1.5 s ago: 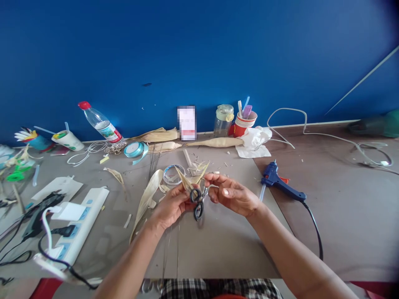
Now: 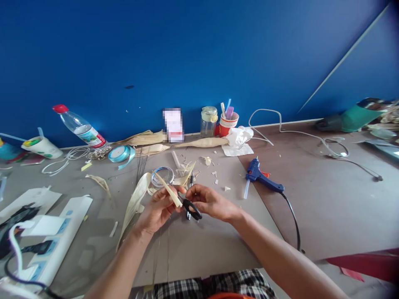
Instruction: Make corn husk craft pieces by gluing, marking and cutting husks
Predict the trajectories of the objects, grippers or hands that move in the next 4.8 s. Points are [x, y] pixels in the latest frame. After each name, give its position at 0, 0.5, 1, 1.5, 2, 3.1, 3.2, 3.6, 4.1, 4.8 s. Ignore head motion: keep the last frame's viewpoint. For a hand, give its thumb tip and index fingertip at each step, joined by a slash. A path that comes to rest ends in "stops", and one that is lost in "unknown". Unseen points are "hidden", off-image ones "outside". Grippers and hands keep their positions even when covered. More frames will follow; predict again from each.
black-handled scissors: [186, 203] [206, 179] [201, 200] [192, 208] [191, 205] [190, 206] [190, 205] [192, 204] [192, 203] [204, 180]
glued corn husk piece: [171, 192] [174, 186] [169, 184] [170, 185] [171, 185] [171, 185] [171, 184] [172, 185] [170, 184] [164, 180]
left hand: [176, 197]/[177, 197] [179, 192]/[180, 191] [172, 188]/[172, 192] [171, 190]/[171, 192] [172, 192]/[173, 194] [170, 193]/[172, 194] [170, 192]/[171, 195] [170, 192]/[170, 195] [170, 192]/[170, 197] [167, 185]/[166, 186]
right hand: [189, 207]/[188, 200] [200, 185]/[194, 178] [202, 206]/[195, 196] [194, 214]/[189, 210] [189, 213]/[186, 213] [187, 213]/[185, 213] [187, 213]/[185, 212] [189, 215]/[186, 211] [191, 214]/[188, 210] [203, 189]/[195, 182]

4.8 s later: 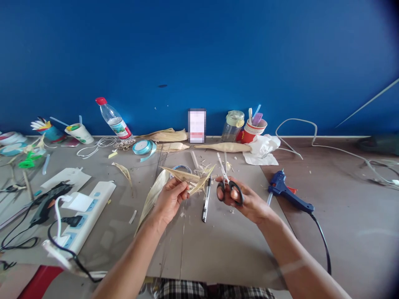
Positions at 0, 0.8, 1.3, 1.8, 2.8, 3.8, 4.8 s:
black-handled scissors: [228, 184] [220, 184] [219, 183] [217, 185] [221, 205] [218, 207] [211, 205]
glued corn husk piece: [185, 177] [198, 184] [205, 197] [211, 200] [194, 185] [194, 186] [191, 184]
left hand: [188, 183]/[186, 183] [202, 191]/[200, 190] [209, 206]/[210, 209] [209, 204]/[207, 208] [190, 186]/[187, 189] [190, 185]/[186, 191] [188, 184]/[185, 190]
right hand: [229, 193]/[216, 184] [210, 194]/[214, 181] [212, 194]/[212, 182] [213, 196]/[212, 183] [219, 215]/[213, 209] [219, 216]/[211, 211] [213, 212]/[208, 211]

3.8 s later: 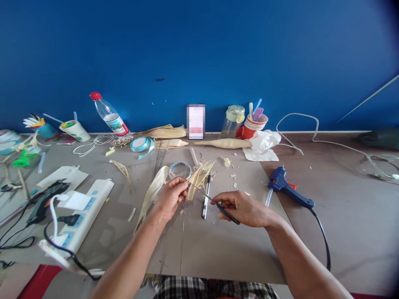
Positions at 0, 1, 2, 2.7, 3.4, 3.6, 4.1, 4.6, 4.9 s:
black-handled scissors: [218, 204] [211, 202] [229, 182] [220, 185] [220, 185] [220, 185] [228, 192] [216, 209] [217, 206]
glued corn husk piece: [193, 184] [190, 182] [192, 184] [209, 205] [209, 205] [210, 205] [198, 189] [194, 187] [193, 187]
left hand: [189, 183]/[186, 188] [187, 181]/[185, 188] [188, 185]/[188, 189] [212, 203]/[208, 198] [206, 195]/[205, 202] [207, 195]/[206, 202] [196, 187]/[196, 193] [189, 182]/[190, 184] [188, 180]/[188, 183]
right hand: [219, 214]/[211, 209] [213, 210]/[208, 208] [222, 192]/[219, 177] [215, 194]/[216, 181] [213, 195]/[214, 181] [214, 194]/[213, 181] [226, 203]/[216, 191] [217, 218]/[209, 212] [216, 216]/[210, 211]

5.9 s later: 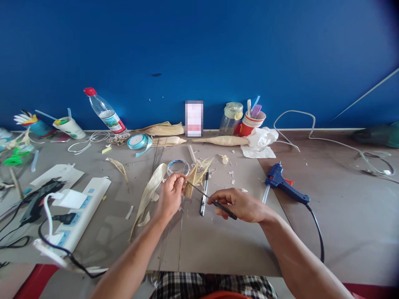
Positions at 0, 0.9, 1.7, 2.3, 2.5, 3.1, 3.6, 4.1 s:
black-handled scissors: [214, 202] [218, 197] [223, 179] [233, 178] [214, 205] [208, 206] [209, 204] [206, 202]
glued corn husk piece: [190, 182] [191, 182] [203, 195] [200, 187] [193, 187] [187, 182] [187, 176] [190, 179]
left hand: [184, 178]/[186, 180] [185, 178]/[188, 179] [200, 191]/[198, 184] [189, 182]/[187, 179] [184, 179]/[183, 177] [179, 177]/[178, 176] [178, 177]/[175, 173] [180, 178]/[174, 170]
right hand: [213, 211]/[208, 207] [218, 205]/[212, 201] [215, 186]/[217, 174] [229, 189]/[220, 177] [217, 213]/[207, 205] [207, 217]/[201, 213] [206, 210]/[203, 208] [211, 209]/[206, 208]

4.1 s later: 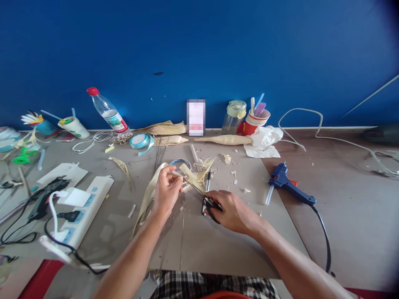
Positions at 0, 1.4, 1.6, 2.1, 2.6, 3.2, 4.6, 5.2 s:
black-handled scissors: [208, 202] [209, 202] [209, 202] [210, 203] [210, 202] [210, 201] [217, 183] [226, 175]
glued corn husk piece: [192, 179] [192, 183] [192, 183] [193, 183] [194, 184] [194, 184] [204, 189] [204, 191]
left hand: [182, 177]/[176, 169] [183, 176]/[177, 169] [183, 176]/[178, 169] [184, 177]/[178, 169] [186, 179]/[181, 170] [187, 179]/[182, 169] [206, 192]/[202, 193] [203, 193]/[200, 196]
right hand: [213, 208]/[208, 207] [212, 208]/[205, 207] [210, 209]/[205, 206] [209, 210]/[204, 206] [209, 209]/[205, 206] [209, 209]/[205, 206] [212, 191]/[212, 178] [219, 183]/[219, 173]

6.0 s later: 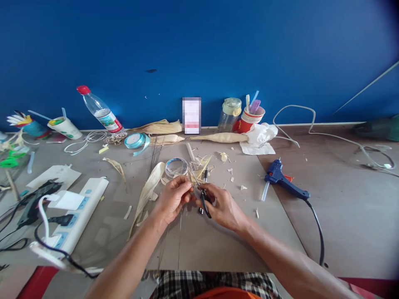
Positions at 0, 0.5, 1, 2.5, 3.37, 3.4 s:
black-handled scissors: [202, 196] [201, 195] [201, 195] [201, 195] [222, 172] [223, 171]
right hand: [200, 200]/[197, 193] [199, 201]/[196, 194] [200, 201]/[196, 194] [200, 202]/[196, 197] [219, 180]/[219, 172] [220, 179]/[221, 171]

